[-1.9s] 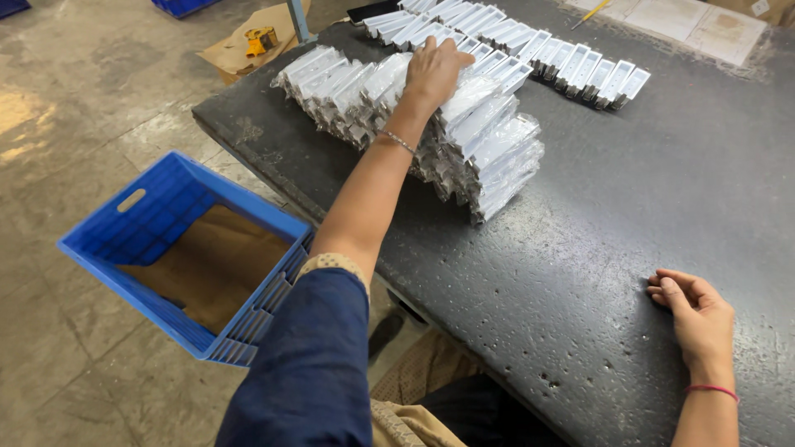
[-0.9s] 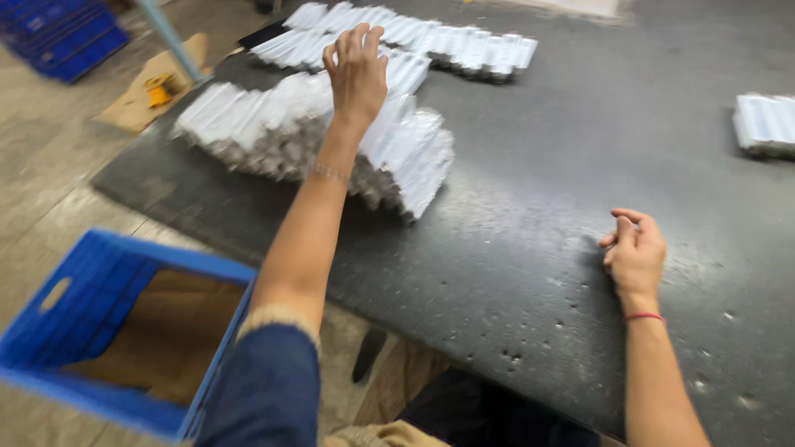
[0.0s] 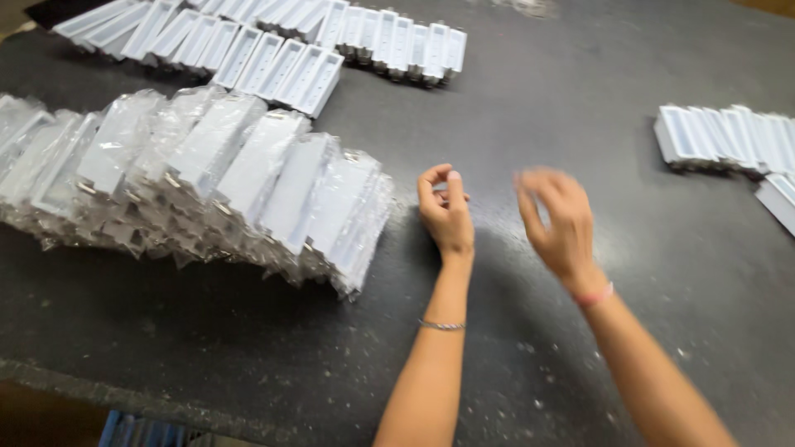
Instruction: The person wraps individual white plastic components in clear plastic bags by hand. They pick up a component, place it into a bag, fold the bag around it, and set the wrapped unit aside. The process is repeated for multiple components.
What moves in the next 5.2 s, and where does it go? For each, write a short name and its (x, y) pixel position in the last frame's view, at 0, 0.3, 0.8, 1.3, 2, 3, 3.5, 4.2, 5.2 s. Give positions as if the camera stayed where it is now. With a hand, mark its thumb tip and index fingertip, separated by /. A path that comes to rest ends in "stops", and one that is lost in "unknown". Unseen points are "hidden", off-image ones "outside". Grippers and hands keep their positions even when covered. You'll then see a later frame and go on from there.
first bunch of white plastic components: (435, 52) (435, 52) (427, 46) (425, 49) (425, 48) (598, 202) (661, 273) stops
second bunch of white plastic components: (373, 36) (373, 36) (373, 36) (373, 36) (373, 36) (373, 36) (373, 36) (359, 24) (364, 30)
left hand: (456, 175)/(452, 166) (449, 168)/(448, 164) (447, 167)/(450, 167) (435, 170)/(438, 169) (442, 169)/(445, 167) (433, 175)/(436, 173) (436, 175)/(439, 172) (447, 169)/(449, 168) (451, 176)/(448, 173)
right hand: (517, 196)/(516, 185) (397, 88)/(404, 48) (389, 86)/(395, 59) (397, 90)/(396, 60) (413, 78)/(400, 63) (597, 234)/(593, 225) (648, 326)/(650, 304) (363, 62)/(346, 22) (362, 58)/(357, 50)

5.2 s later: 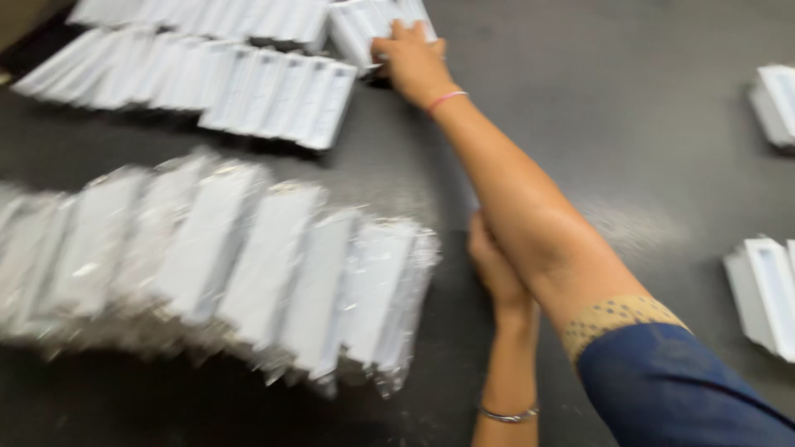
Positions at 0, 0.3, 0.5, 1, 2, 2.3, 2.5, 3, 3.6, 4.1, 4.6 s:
first bunch of white plastic components: (765, 296) (765, 296) (765, 296) (765, 296) outside outside outside outside outside outside outside
second bunch of white plastic components: (379, 31) (445, 83) (548, 166) (715, 302) (742, 317) (741, 317) (740, 317) (747, 316) (758, 318) (721, 295) (721, 295)
left hand: (511, 213)/(507, 209) (484, 216)/(480, 210) (509, 214)/(503, 205) (667, 324)/(658, 258) (699, 362)/(684, 283) (700, 364)/(687, 285) (701, 360)/(687, 284) (704, 362)/(685, 284) (709, 358)/(686, 280) (699, 296)/(688, 248) (609, 234)/(599, 214)
right hand: (379, 66)/(372, 57) (455, 126)/(448, 117) (552, 224)/(545, 212) (715, 374)/(702, 355) outside outside outside outside outside unknown

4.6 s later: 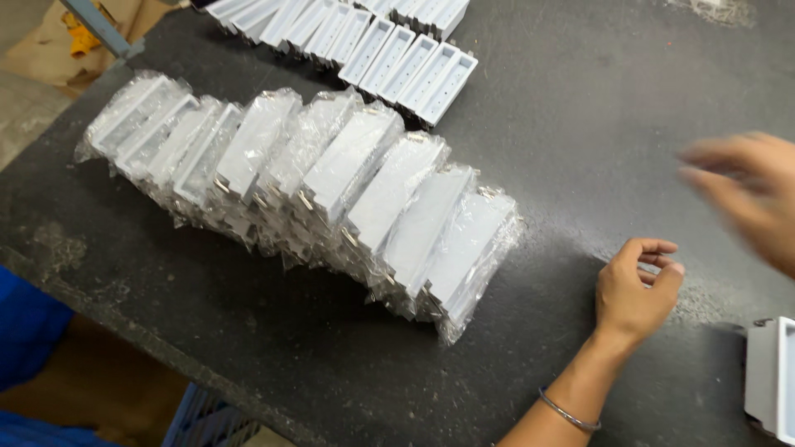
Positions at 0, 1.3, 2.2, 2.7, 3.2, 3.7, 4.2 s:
third bunch of white plastic components: (419, 71) (423, 74) (420, 75) (492, 105) (660, 283) (683, 353) (721, 386)
single white plastic component: hidden (389, 76) (389, 78) (472, 121) (614, 285) (644, 338) (677, 361)
left hand: (675, 269)/(668, 249) (673, 275)/(672, 266) (673, 276)/(672, 271) (600, 245)/(592, 233) (612, 240)/(589, 204) (660, 277)/(682, 261) (677, 289)/(701, 290)
right hand: (631, 167)/(635, 136) (414, 119)/(400, 107) (419, 117)/(400, 108) (508, 141)/(500, 142) (664, 351)/(638, 321) (722, 446)/(751, 407) outside

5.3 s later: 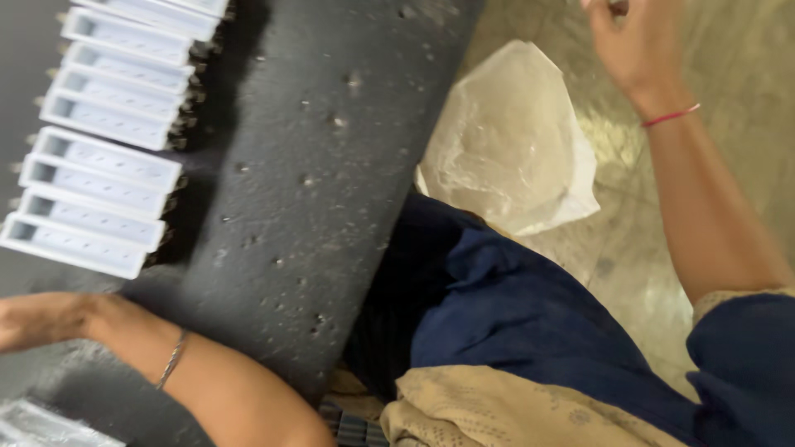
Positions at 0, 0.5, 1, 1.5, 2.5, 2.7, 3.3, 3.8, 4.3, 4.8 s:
single white plastic component: (75, 246) (75, 246) (75, 246) (75, 246) (75, 246) (75, 246) (75, 246) (75, 246) (67, 242) (40, 227)
clear plastic bag: hidden hidden (492, 175) (526, 91) outside outside (1, 272) outside outside outside
left hand: outside (12, 309)/(33, 306) (14, 304)/(31, 303) outside outside outside outside outside outside (14, 305)/outside
right hand: (582, 10)/outside (546, 152)/(549, 146) (508, 191)/(498, 186) (544, 43)/(541, 46) (29, 157)/(48, 163) (12, 146)/(20, 164) (92, 258)/outside (93, 250)/(52, 220) (76, 214)/(100, 208) (31, 157)/(65, 170)

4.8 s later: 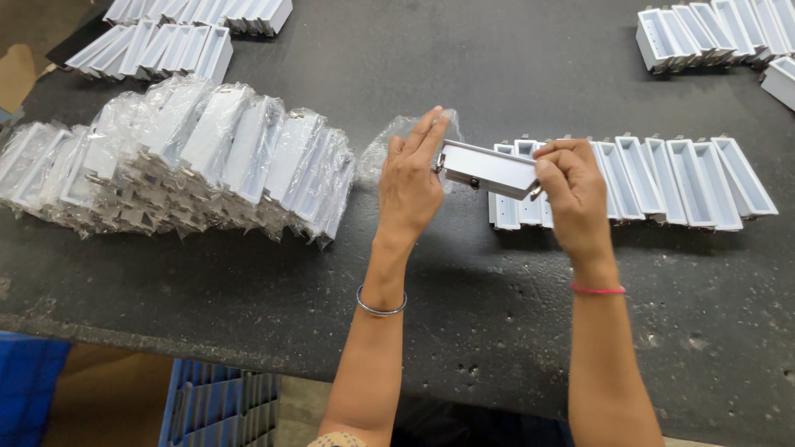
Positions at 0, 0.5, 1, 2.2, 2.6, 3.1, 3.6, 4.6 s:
single white plastic component: (489, 169) (464, 153) (451, 176) (440, 238) (438, 231) (420, 233) (433, 220) (430, 224)
clear plastic bag: (404, 151) (442, 160) (444, 175) (459, 219) (447, 224) (426, 194) (445, 186) (438, 215)
left hand: (424, 164)/(445, 113) (486, 187)/(510, 153) (466, 183)/(481, 143) (466, 207)/(453, 190) (445, 203)/(437, 194) (398, 159)/(386, 142) (434, 188)/(430, 186) (428, 215)/(425, 197)
right hand: (548, 161)/(538, 175) (508, 168)/(507, 169) (470, 207)/(461, 200) (508, 170)/(508, 140) (490, 207)/(492, 150) (469, 194)/(480, 193) (488, 177)/(500, 177) (460, 208)/(453, 171)

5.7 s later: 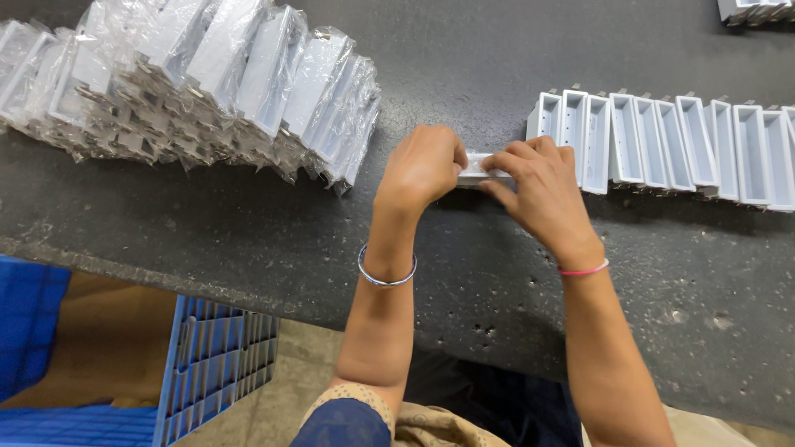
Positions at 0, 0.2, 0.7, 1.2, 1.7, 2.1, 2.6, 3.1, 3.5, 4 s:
single white plastic component: (476, 170) (476, 172) (480, 176) (487, 178) (477, 173) (165, 37) outside (44, 54) (50, 59) hidden
clear plastic bag: (476, 168) (476, 169) (480, 175) (487, 178) (477, 173) (165, 37) outside (44, 54) (50, 59) hidden
left hand: (448, 162)/(461, 163) (452, 150)/(460, 150) (461, 168)/(463, 168) (471, 181)/(473, 172) (465, 176)/(467, 173) (159, 98)/(160, 94) outside (53, 83)/(25, 38) (3, 56)/outside (475, 161)/(493, 125)
right hand: (484, 185)/(487, 166) (489, 178)/(479, 158) (499, 182)/(487, 178) (498, 182)/(485, 169) (489, 174)/(484, 168) (537, 135)/(538, 127) (474, 164)/(476, 148) (472, 166)/(472, 150) (483, 165)/(481, 154) (514, 253)/(509, 240)

